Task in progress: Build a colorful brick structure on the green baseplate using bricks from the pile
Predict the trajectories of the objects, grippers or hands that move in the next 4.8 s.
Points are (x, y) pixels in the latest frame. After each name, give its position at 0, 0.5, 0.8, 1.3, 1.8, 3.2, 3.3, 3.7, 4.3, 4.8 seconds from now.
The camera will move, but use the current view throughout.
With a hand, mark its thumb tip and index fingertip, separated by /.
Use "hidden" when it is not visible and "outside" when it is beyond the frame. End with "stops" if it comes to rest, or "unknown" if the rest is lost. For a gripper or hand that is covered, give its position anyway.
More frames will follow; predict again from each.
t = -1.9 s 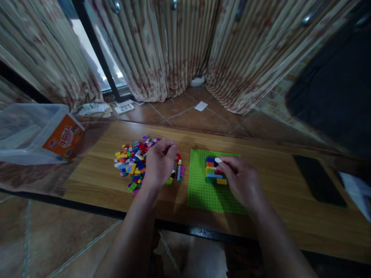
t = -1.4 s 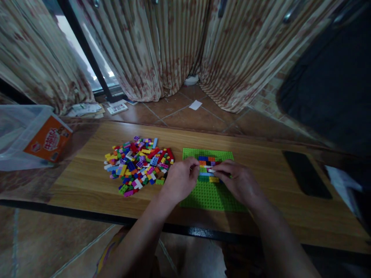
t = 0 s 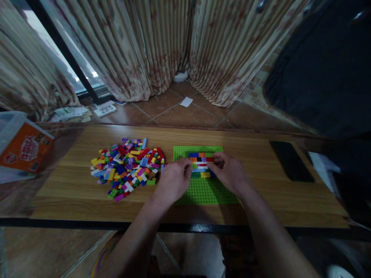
left hand: (190, 168)/(194, 169) (183, 162)/(187, 163) (168, 155)/(174, 157) (159, 151)/(164, 153) (158, 150)/(162, 151) (153, 149)/(158, 150) (153, 149)/(158, 150) (155, 149)/(160, 151) (157, 150)/(161, 151) (161, 151)/(165, 154)
right hand: (208, 164)/(210, 158) (217, 156)/(214, 154) (217, 154)/(213, 154) (207, 167)/(205, 167) (208, 168)/(207, 169) (208, 166)/(209, 170) (210, 165)/(210, 168) (212, 164)/(212, 168) (210, 166)/(209, 170) (210, 167)/(209, 170)

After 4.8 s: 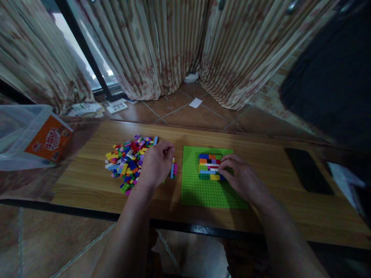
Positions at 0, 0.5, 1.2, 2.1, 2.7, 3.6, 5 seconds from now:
small pale pink brick: hidden hidden hidden hidden hidden (172, 177) (207, 168)
left hand: (173, 150)/(177, 153) (173, 149)/(176, 150) (174, 150)/(176, 152) (160, 146)/(164, 147) (157, 144)/(161, 145) (159, 145)/(164, 146) (166, 147)/(171, 148)
right hand: (221, 169)/(219, 173) (227, 160)/(229, 164) (214, 166)/(225, 168) (226, 156)/(229, 163) (170, 182)/(162, 177) (174, 176)/(169, 179) (209, 169)/(205, 171)

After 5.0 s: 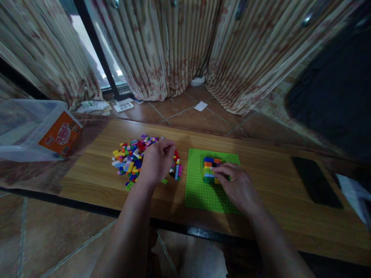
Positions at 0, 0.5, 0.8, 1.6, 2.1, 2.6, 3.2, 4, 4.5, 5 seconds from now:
long red brick: hidden hidden hidden hidden hidden hidden (159, 152) (176, 152) (183, 153) (187, 150)
left hand: (173, 148)/(177, 149) (173, 148)/(177, 150) (173, 148)/(177, 150) (173, 148)/(178, 150) (175, 149)/(179, 150) (166, 144)/(169, 146) (154, 141)/(157, 139) (174, 154)/(179, 154) (175, 156)/(180, 156) (180, 152)/(183, 153)
right hand: (214, 172)/(210, 174) (215, 172)/(210, 172) (221, 168)/(217, 169) (215, 169)/(215, 172) (215, 170)/(214, 172) (216, 170)/(214, 173) (189, 171)/(181, 165) (176, 176)/(173, 170) (175, 177)/(174, 169) (195, 163)/(189, 159)

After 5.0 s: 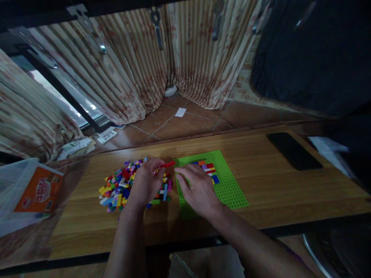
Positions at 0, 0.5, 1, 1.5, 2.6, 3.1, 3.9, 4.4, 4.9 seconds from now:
long red brick: (169, 164) (197, 183) (200, 181) stops
left hand: (163, 169)/(167, 169) (191, 185)/(195, 185) (194, 185)/(197, 185) (193, 184)/(197, 187) (192, 184)/(196, 192) (193, 185)/(197, 189) (147, 163)/(147, 165) (129, 164)/(131, 167) (130, 165)/(132, 168)
right hand: (178, 176)/(173, 174) (202, 182)/(199, 185) (208, 181)/(206, 183) (209, 180)/(209, 184) (207, 177)/(215, 181) (206, 178)/(214, 181) (205, 168)/(208, 176) (170, 199)/(167, 201) (158, 207)/(156, 208)

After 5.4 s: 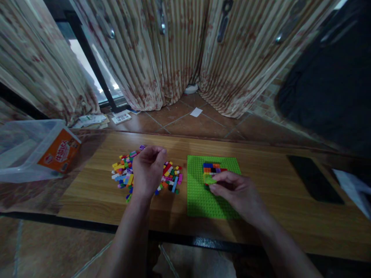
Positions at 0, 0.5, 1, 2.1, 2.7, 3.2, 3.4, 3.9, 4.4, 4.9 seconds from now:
lime green brick: (209, 181) (229, 183) (224, 185) stops
left hand: (167, 152)/(167, 155) (182, 157)/(183, 160) (181, 157)/(183, 161) (180, 157)/(182, 161) (181, 157)/(184, 161) (189, 161)/(193, 165) (188, 160)/(190, 163) (178, 156)/(178, 160) (153, 148)/(153, 149) (72, 149)/(88, 149)
right hand: (210, 186)/(212, 184) (233, 183)/(227, 180) (228, 183)/(219, 181) (229, 178)/(230, 178) (223, 181)/(233, 188) (222, 180)/(232, 187) (238, 168)/(236, 182) (242, 164)/(235, 176) (186, 188)/(181, 189) (172, 188)/(166, 185)

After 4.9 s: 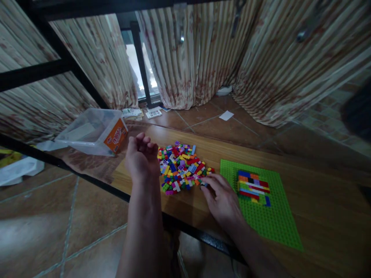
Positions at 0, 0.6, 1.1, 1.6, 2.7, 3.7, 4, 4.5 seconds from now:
small light blue brick: (203, 184) (192, 169) (212, 167) (243, 175) (276, 181) (268, 200) stops
small light blue brick: hidden (190, 169) (210, 167) (241, 175) (254, 173) (245, 177) stops
left hand: (134, 134)/(144, 136) (129, 140)/(133, 139) (217, 165)/(211, 174) (248, 172)/(240, 176) (259, 181)/(259, 176) (249, 183)/(250, 178) (248, 182)/(250, 176) (247, 181)/(249, 175)
right hand: (205, 186)/(199, 181) (191, 171)/(192, 166) (210, 173)/(208, 163) (237, 180)/(236, 172) (282, 179)/(277, 176) (271, 195)/(272, 192) (268, 209)/(271, 196) (269, 206)/(270, 199)

